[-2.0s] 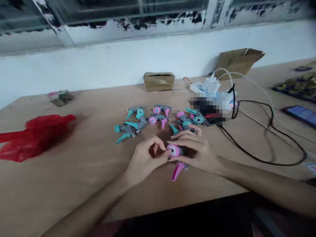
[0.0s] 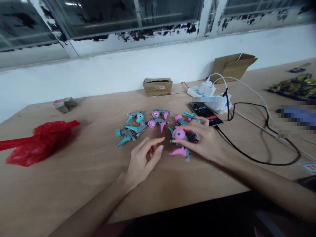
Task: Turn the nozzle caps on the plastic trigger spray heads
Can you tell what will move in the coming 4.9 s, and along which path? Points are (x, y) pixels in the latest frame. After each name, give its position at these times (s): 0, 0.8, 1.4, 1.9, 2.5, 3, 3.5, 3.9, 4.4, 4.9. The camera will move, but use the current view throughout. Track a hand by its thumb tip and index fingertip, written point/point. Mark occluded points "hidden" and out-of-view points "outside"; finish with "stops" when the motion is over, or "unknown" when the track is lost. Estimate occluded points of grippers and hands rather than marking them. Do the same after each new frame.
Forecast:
pink and grey trigger spray head: (183, 142) (183, 125) stops
pink and grey trigger spray head: (157, 123) (156, 125) (173, 142) (179, 150) (179, 154) (179, 151) (178, 147) stops
left hand: (159, 150)/(164, 141) (154, 125)/(151, 121) (163, 145)/(161, 141) (165, 154)/(167, 150) (165, 161)/(166, 157) (162, 159)/(170, 150) (160, 154)/(164, 152) (158, 152)/(162, 152) (161, 147)/(162, 152) (162, 150)/(159, 149)
right hand: (176, 142)/(178, 132) (190, 117)/(189, 114) (170, 152)/(166, 136) (177, 159)/(169, 147) (174, 166)/(172, 156) (175, 162)/(171, 151) (175, 157)/(169, 145) (173, 155)/(168, 145) (176, 152)/(170, 141) (175, 156)/(170, 143)

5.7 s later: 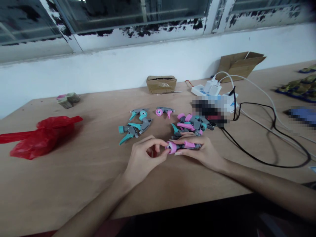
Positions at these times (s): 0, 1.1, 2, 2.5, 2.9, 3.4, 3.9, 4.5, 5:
pink and grey trigger spray head: (183, 146) (177, 142) (173, 138) (171, 135) stops
pink and grey trigger spray head: (164, 111) (164, 111) (171, 135) (184, 140) (179, 155) (178, 155) stops
left hand: (166, 150)/(168, 148) (152, 120)/(153, 117) (163, 135)/(158, 129) (172, 143)/(174, 144) (171, 161)/(175, 155) (165, 160)/(175, 156) (168, 162)/(174, 154) (165, 162)/(175, 154) (164, 162)/(174, 153)
right hand: (177, 155)/(173, 145) (177, 143)/(165, 139) (172, 149)/(172, 120) (177, 150)/(171, 138) (178, 171)/(173, 151) (174, 164)/(176, 155) (176, 164)/(176, 158) stops

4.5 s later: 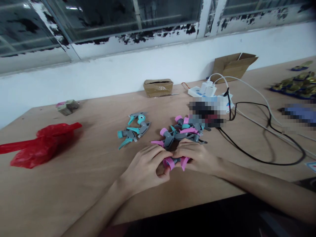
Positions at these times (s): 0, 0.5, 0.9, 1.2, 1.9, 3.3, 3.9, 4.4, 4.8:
pink and grey trigger spray head: (175, 161) (175, 160) (176, 158) (179, 154) stops
left hand: (164, 165)/(173, 157) (163, 165)/(173, 156) (163, 162)/(173, 153) (167, 160)/(168, 155) (166, 155)/(171, 152) (159, 151)/(161, 153) (167, 157)/(172, 160) (165, 156)/(168, 155) (165, 157)/(167, 156)
right hand: (174, 168)/(175, 162) (175, 167)/(175, 161) (174, 164)/(174, 157) (174, 159)/(174, 151) (175, 159)/(176, 152) (173, 163)/(175, 151) (174, 162)/(175, 152) stops

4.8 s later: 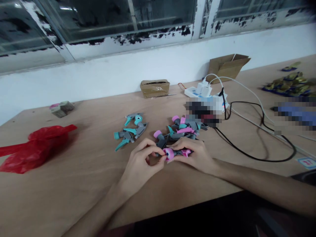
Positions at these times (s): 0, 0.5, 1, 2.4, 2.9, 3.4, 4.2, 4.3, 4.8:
pink and grey trigger spray head: (176, 154) (176, 155) (176, 154) (175, 148) (166, 134) (171, 133) stops
teal and grey trigger spray head: (124, 136) (124, 136) (124, 136) (124, 136) (123, 140) (122, 143) (180, 151) (179, 152) (176, 153)
left hand: (162, 157)/(165, 156) (163, 159)/(167, 158) (163, 158)/(169, 156) (145, 141)/(145, 140) unknown
right hand: (173, 162)/(172, 152) (172, 163)/(173, 155) (172, 162)/(173, 153) (173, 152)/(170, 149) (167, 139)/(166, 130) (175, 145)/(171, 135) (171, 158)/(169, 146) (170, 158)/(169, 148) (167, 161)/(170, 151)

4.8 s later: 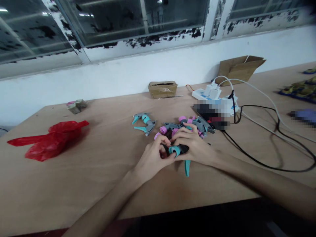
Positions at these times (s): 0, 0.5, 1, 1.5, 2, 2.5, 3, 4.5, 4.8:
teal and grey trigger spray head: (181, 153) (181, 155) (181, 155) (182, 159) (184, 159) (184, 159) (183, 159) (184, 154) (185, 152)
left hand: (174, 156)/(171, 147) (172, 158)/(173, 149) (175, 157)/(174, 150) (178, 163)/(176, 153) (179, 159)/(176, 152) (181, 160)/(176, 153) (179, 158)/(176, 155) (173, 154)/(174, 152) (175, 153)/(179, 149)
right hand: (172, 160)/(176, 151) (172, 160)/(177, 153) (172, 157)/(176, 153) (173, 161)/(179, 157) (175, 159)/(181, 156) (175, 159)/(183, 157) (175, 159)/(179, 154) (175, 156)/(177, 149) (175, 153)/(177, 145)

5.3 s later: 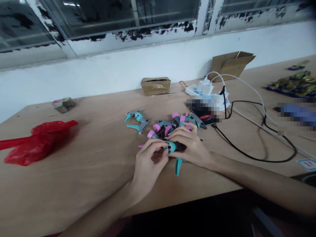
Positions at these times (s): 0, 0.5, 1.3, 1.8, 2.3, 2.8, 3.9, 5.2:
teal and grey trigger spray head: (177, 150) (177, 151) (177, 151) (178, 153) (178, 152) (178, 152) (177, 148) (154, 117)
left hand: (167, 151)/(170, 148) (167, 151)/(169, 148) (162, 150)/(163, 152) (168, 156)/(170, 157) (169, 156)/(170, 158) (171, 159)/(174, 155) (171, 154)/(176, 149) (141, 126)/(142, 123)
right hand: (167, 153)/(169, 144) (167, 156)/(169, 145) (165, 159)/(170, 148) (166, 158)/(170, 149) (167, 157)/(171, 148) (167, 159)/(171, 148) (168, 149)/(168, 143) (168, 121)/(171, 104)

